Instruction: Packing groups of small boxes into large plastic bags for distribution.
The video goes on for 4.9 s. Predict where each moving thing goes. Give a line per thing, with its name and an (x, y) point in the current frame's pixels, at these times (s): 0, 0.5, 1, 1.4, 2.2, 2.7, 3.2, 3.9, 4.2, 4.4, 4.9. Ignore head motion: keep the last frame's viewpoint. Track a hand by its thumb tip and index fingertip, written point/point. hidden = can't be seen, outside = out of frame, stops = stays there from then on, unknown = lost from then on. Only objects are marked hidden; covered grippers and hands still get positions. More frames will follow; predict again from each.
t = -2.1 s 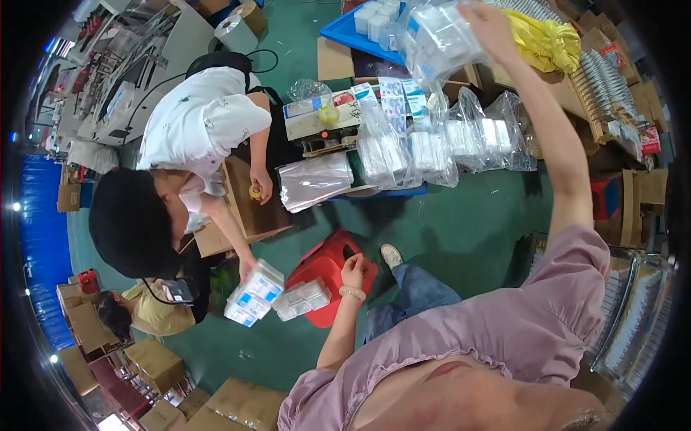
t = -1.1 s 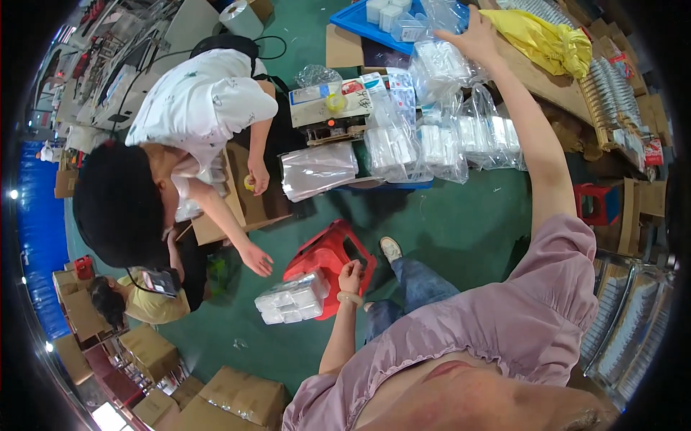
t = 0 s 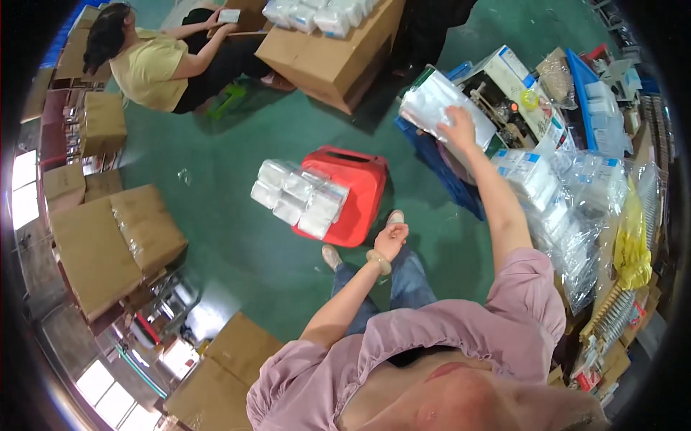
large clear plastic bag: (445, 110) (449, 110) (498, 131) (441, 227) (270, 331) (247, 323) (155, 348) (262, 283) (260, 279) (262, 282) (250, 280)
bundle of small blue-labelled boxes: (294, 200) (294, 200) (294, 200) (294, 200) (294, 200) (294, 200) (294, 200) (294, 200) (296, 193) (301, 199) (288, 326)
left hand: (406, 230)/(406, 228) (438, 132)/(431, 130) (431, 132)/(440, 119) (389, 222)/(386, 212) (234, 313)/(234, 307) (227, 326)/(227, 322) (206, 386)/(203, 390) (246, 299)/(245, 297) (250, 295)/(251, 291) (246, 292)/(244, 287) (244, 282)/(244, 276)
right hand: (445, 120)/(448, 113) (470, 112)/(471, 110) (569, 145)/(571, 151) (514, 226)/(518, 226) (278, 353)/(267, 360) (244, 339)/(234, 337) (199, 358)/(175, 375) (307, 213)/(311, 163) (309, 203)/(312, 161) (313, 205)/(326, 160) (307, 328)/(304, 282)

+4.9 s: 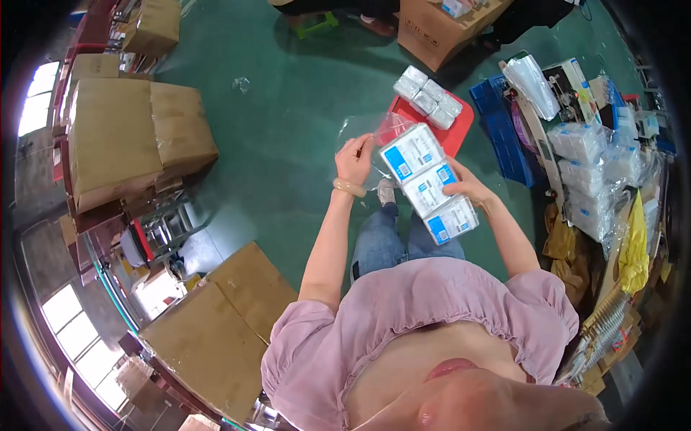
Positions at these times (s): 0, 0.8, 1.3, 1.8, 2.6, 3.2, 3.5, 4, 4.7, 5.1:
large clear plastic bag: (369, 145) (363, 77) (399, 114) (435, 160) (414, 205) (416, 196) (427, 175) (464, 200) (659, 185) (656, 287)
bundle of small blue-labelled boxes: (429, 184) (410, 183) (414, 211) (428, 207) (415, 217) (419, 201) (430, 183) (472, 209) (662, 182) (655, 277)
left hand: (371, 140)/(371, 135) (381, 144)/(385, 129) (398, 197)/(405, 171) (403, 223)/(401, 195) (387, 203)/(386, 200) (389, 183)/(387, 187) (390, 176)/(388, 174) (462, 168)/(463, 164) (532, 135)/(535, 129) (633, 158)/(631, 138)
right hand: (444, 192)/(434, 156) (424, 201)/(438, 144) (441, 190)/(451, 170) (430, 239)/(439, 213) (443, 217)/(444, 213) (448, 186)/(451, 183) (466, 180)/(467, 176) (442, 220)/(487, 171) unknown

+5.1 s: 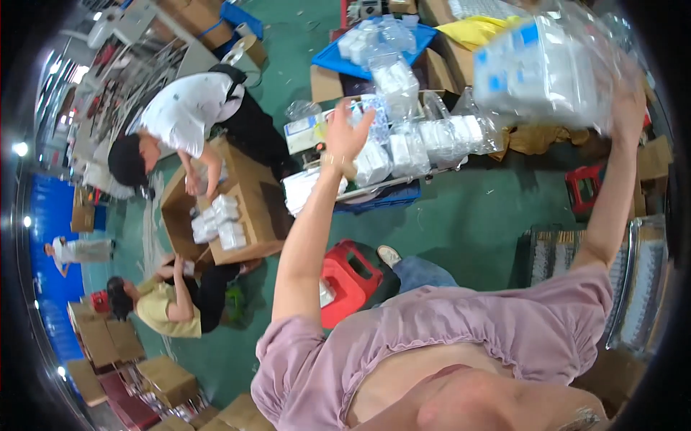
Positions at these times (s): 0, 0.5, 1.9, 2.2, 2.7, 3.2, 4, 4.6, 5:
clear bag filled with small boxes: (396, 84) (400, 82) (404, 242) (370, 227) (355, 238) (368, 236) (334, 198) (354, 262) (370, 261)
large clear plastic bag: (551, 70) (557, 228) (390, 279) (389, 277) (357, 283) (340, 258) (382, 208) (417, 250) (409, 241)
bundle of small blue-labelled boxes: (537, 75) (560, 227) (390, 279) (393, 281) (360, 285) (340, 258) (383, 204) (421, 245) (409, 241)
pair of clear bags filled with small boxes: (453, 135) (453, 135) (453, 135) (453, 135) (442, 136) (465, 141) (430, 211) (465, 233) (431, 234)
clear bag filled with small boxes: (370, 162) (370, 162) (370, 162) (370, 162) (370, 162) (370, 162) (363, 157) (374, 199) (395, 208)
clear bag filled with small boxes: (409, 151) (409, 151) (409, 151) (409, 151) (409, 151) (409, 151) (408, 149) (429, 178) (419, 210)
left hand: (369, 114)/(348, 105) (382, 36)/(379, 41) (384, 274)/(396, 275) (356, 264)/(361, 263) (332, 262)/(331, 268) (328, 259)/(324, 254) (367, 189)/(372, 184) (384, 239)/(386, 237) (392, 217)/(392, 216)
right hand: (612, 66)/(613, 50) (587, 227)/(586, 221) (410, 291)/(401, 284) (470, 134)/(492, 107) (451, 139)/(448, 115) (489, 119)/(485, 117) (423, 181)/(413, 172) (472, 199)/(470, 188) (425, 222)/(420, 212)

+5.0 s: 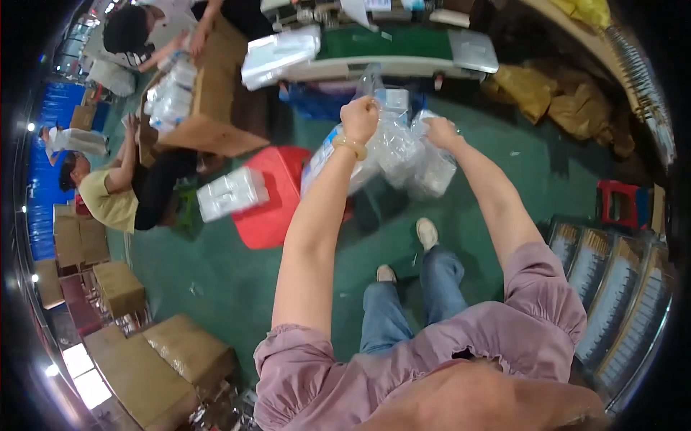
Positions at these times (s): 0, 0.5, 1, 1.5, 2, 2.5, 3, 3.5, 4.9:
clear bag filled with small boxes: (327, 164) (346, 186) (376, 215) (383, 193) (380, 206) (373, 203) (377, 206) (377, 201) (224, 401)
large clear plastic bag: (394, 149) (400, 193) (418, 258) (419, 191) (408, 188) (398, 184) (405, 184) (406, 182) (222, 381)
bundle of small blue-labelled boxes: (394, 149) (402, 189) (418, 261) (418, 186) (405, 185) (396, 182) (403, 182) (404, 180) (220, 380)
pair of clear bags filled with small boxes: (432, 167) (442, 193) (449, 215) (452, 191) (448, 185) (422, 193) (440, 189) (443, 188) (257, 399)
clear bag filled with small boxes: (387, 106) (384, 134) (384, 134) (384, 134) (384, 134) (394, 120) (350, 166) (454, 145) outside
clear bag filled with small boxes: (423, 127) (442, 164) (426, 204) (427, 223) hidden hidden hidden hidden hidden
left hand: (375, 103)/(376, 104) (371, 184)/(373, 182) (425, 238)/(428, 237) (415, 221)/(415, 187) (416, 207)/(418, 206) (413, 202)/(414, 209) (416, 200)/(416, 206) (415, 199)/(414, 204) (258, 403)/(260, 409)
right hand: (427, 143)/(423, 129) (447, 168)/(443, 151) (433, 229)/(426, 227) (429, 214)/(427, 209) (411, 217)/(401, 210) (387, 157)/(381, 155) (382, 121)/(380, 121) (462, 139)/(463, 131) (276, 420)/(274, 418)

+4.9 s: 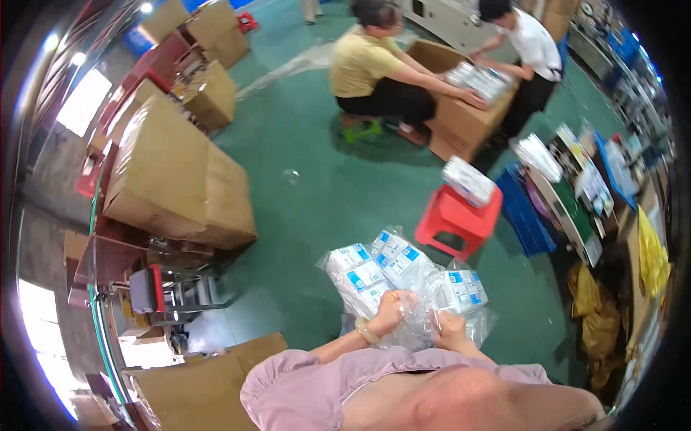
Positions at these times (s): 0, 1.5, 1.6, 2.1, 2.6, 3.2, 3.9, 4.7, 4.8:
clear bag filled with small boxes: (356, 277) (261, 26) (267, 15) outside outside outside outside stops
large clear plastic bag: (402, 262) (278, 18) (284, 9) outside hidden hidden outside stops
bundle of small blue-labelled boxes: (401, 260) (278, 17) (284, 8) outside hidden hidden outside stops
pair of clear bags filled with small boxes: (456, 293) (301, 27) (306, 19) outside outside outside outside stops
clear bag filled with small boxes: (473, 323) (306, 30) (311, 23) (360, 0) outside outside (485, 12) (482, 19) (484, 22)
left hand: (411, 302)/(411, 307) (271, 28)/(271, 29) (278, 18)/(277, 19) outside outside outside outside outside outside
right hand: (429, 322)/(431, 320) (278, 30)/(277, 27) (285, 21)/(283, 18) outside outside outside outside outside outside

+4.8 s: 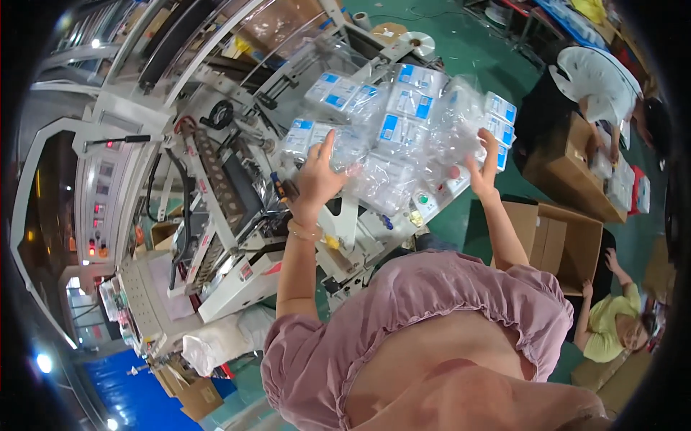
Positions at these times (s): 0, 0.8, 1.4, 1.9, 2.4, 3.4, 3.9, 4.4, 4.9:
clear bag filled with small boxes: (458, 122) (458, 122) (476, 139) hidden hidden hidden hidden hidden hidden
bundle of small blue-labelled boxes: (498, 129) (503, 146) (524, 184) (502, 371) outside hidden hidden hidden (643, 105)
left hand: (351, 166)/(331, 129) (471, 228)/(476, 221) (464, 179)/(457, 177) (504, 363)/(513, 346) outside/(523, 425) (632, 364)/(640, 343) unknown
right hand: (467, 157)/(482, 132) (511, 166)/(504, 166) (522, 209)/(513, 200) (479, 389)/(497, 377) outside unknown

